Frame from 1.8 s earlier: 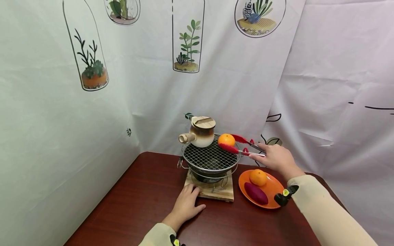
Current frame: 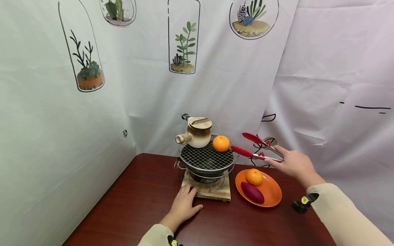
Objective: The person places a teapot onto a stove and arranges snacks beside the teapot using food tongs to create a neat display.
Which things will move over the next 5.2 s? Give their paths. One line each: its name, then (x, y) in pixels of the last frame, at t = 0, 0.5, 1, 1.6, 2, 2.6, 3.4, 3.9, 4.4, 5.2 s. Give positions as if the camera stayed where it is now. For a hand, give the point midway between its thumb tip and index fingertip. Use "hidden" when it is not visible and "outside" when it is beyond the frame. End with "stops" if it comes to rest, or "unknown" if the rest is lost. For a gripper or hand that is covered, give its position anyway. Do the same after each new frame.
red-tipped metal tongs: (263, 150) (280, 164) (283, 179) (280, 185) (280, 185) (280, 187) (284, 174) (282, 165) (277, 160) (265, 159)
orange: (254, 177) (254, 177) (254, 177) (254, 177) (258, 178) (257, 179) (259, 164) (256, 156) (249, 151) (235, 152)
right hand: (269, 155) (288, 171) (291, 185) (289, 191) (290, 190) (289, 193) (293, 179) (292, 172) (286, 166) (272, 166)

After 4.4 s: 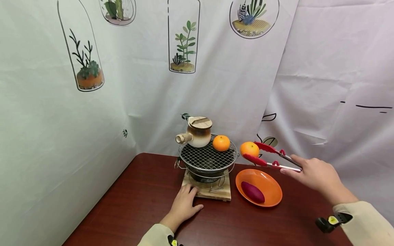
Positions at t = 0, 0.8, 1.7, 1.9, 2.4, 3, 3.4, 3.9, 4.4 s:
red-tipped metal tongs: (278, 160) (265, 159) (251, 160) (249, 160) (247, 160) (248, 159) (258, 157) (281, 170) (286, 184)
orange: (249, 150) (235, 151) (223, 155) stops
right hand: (287, 166) (273, 165) (258, 165) (256, 166) (254, 166) (256, 164) (266, 163) (291, 176) (296, 191)

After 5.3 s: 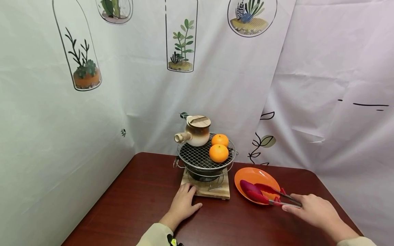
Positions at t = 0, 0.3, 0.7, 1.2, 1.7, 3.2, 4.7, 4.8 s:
red-tipped metal tongs: (278, 197) (279, 198) (280, 192) (282, 176) (285, 164) (250, 146) (221, 158) (221, 158)
purple sweet potato: (251, 190) (251, 188) (253, 181) (253, 166) (253, 152) (218, 135) (196, 156) (196, 156)
right hand: (287, 205) (287, 204) (288, 198) (292, 183) (295, 172) (259, 151) (228, 162) (227, 162)

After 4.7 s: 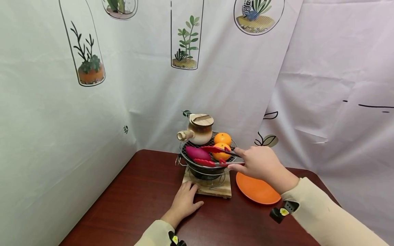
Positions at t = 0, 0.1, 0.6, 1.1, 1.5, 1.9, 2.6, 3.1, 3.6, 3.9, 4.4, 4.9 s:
red-tipped metal tongs: (224, 157) (224, 157) (223, 156) (220, 155) (219, 156) (223, 153) (260, 141) (285, 148) (304, 158) (309, 163) (309, 174) (311, 187)
right hand: (231, 161) (230, 161) (230, 160) (225, 160) (225, 162) (230, 157) (265, 148) (292, 158) (312, 167) (317, 173) (316, 188) (317, 202)

